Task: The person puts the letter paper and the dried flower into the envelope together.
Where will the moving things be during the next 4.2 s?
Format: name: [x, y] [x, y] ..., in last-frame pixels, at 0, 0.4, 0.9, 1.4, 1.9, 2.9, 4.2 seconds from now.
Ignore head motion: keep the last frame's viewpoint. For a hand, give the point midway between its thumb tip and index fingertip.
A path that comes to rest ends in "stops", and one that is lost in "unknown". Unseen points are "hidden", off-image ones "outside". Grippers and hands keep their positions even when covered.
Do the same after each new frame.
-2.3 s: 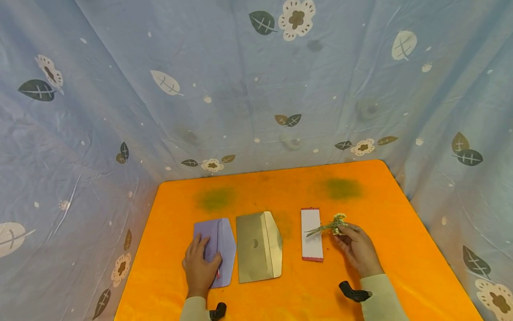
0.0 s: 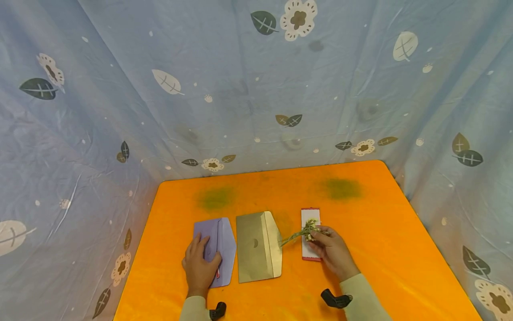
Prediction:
dried flower bunch with yellow blossoms: [303, 232] [297, 234] [289, 237] [277, 240] [269, 245] [252, 244] [235, 243]
right hand: [316, 231] [309, 233] [301, 236] [289, 239] [281, 242] [262, 241] [243, 240]

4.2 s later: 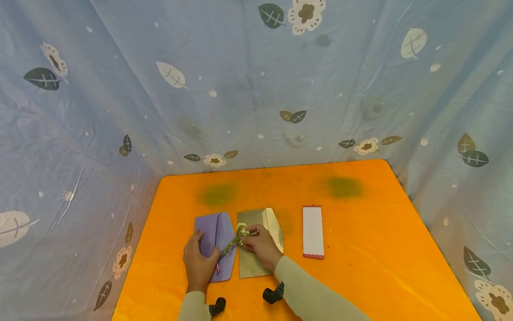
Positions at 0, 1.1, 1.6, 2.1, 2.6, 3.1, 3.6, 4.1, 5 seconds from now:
dried flower bunch with yellow blossoms: [236, 239] [229, 240] [226, 238] [224, 237] [219, 235] [218, 234] [218, 233] [217, 230] hidden
right hand: [244, 236] [234, 239] [234, 237] [233, 239] [227, 238] [225, 234] [223, 234] [220, 232] [217, 231]

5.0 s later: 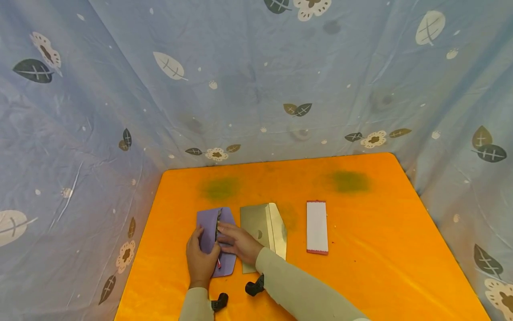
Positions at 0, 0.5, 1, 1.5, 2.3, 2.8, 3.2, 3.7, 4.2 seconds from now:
right hand: [219, 227] [216, 228] [216, 228] [220, 228] [227, 232] [236, 233] [242, 232] [255, 225] [269, 222]

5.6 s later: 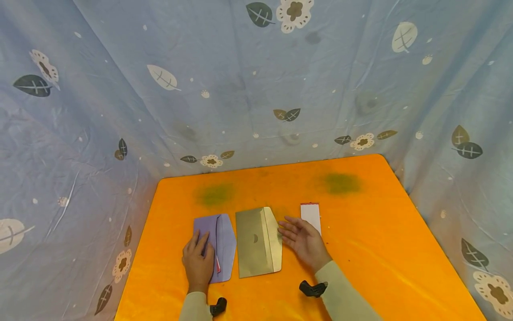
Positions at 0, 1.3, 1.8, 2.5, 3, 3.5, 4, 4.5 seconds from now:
left hand: [208, 240] [208, 240] [208, 240] [210, 242] [239, 242] [265, 239] stops
right hand: [292, 219] [323, 214] [324, 219] [322, 223] [322, 225] [320, 227] [321, 227] [325, 227]

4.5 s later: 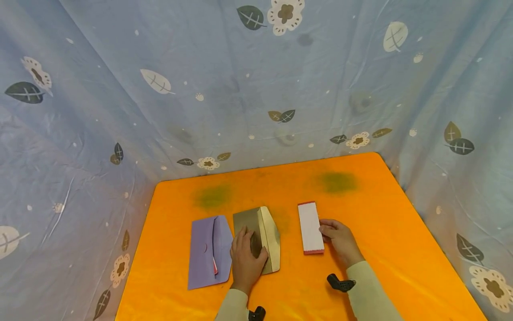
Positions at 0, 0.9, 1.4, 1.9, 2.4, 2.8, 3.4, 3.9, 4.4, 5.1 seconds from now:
folded white letter paper with red edges: [310, 227] [309, 226] [306, 226] [299, 228] [295, 229] [290, 232] [282, 238] [276, 243] [274, 244] [270, 243]
right hand: [322, 226] [322, 227] [318, 227] [312, 229] [307, 230] [301, 233] [293, 239] [287, 242] [285, 244] [280, 248]

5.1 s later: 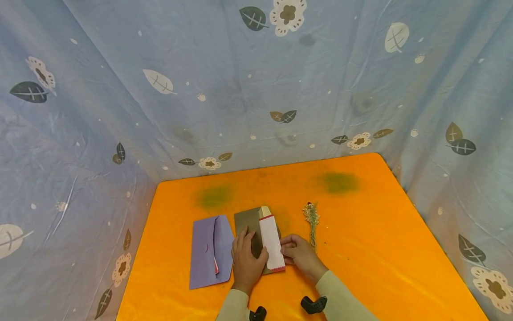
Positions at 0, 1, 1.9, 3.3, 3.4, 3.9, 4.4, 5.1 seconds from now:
right hand: [281, 248] [282, 250] [278, 253] [271, 253] [270, 254] stops

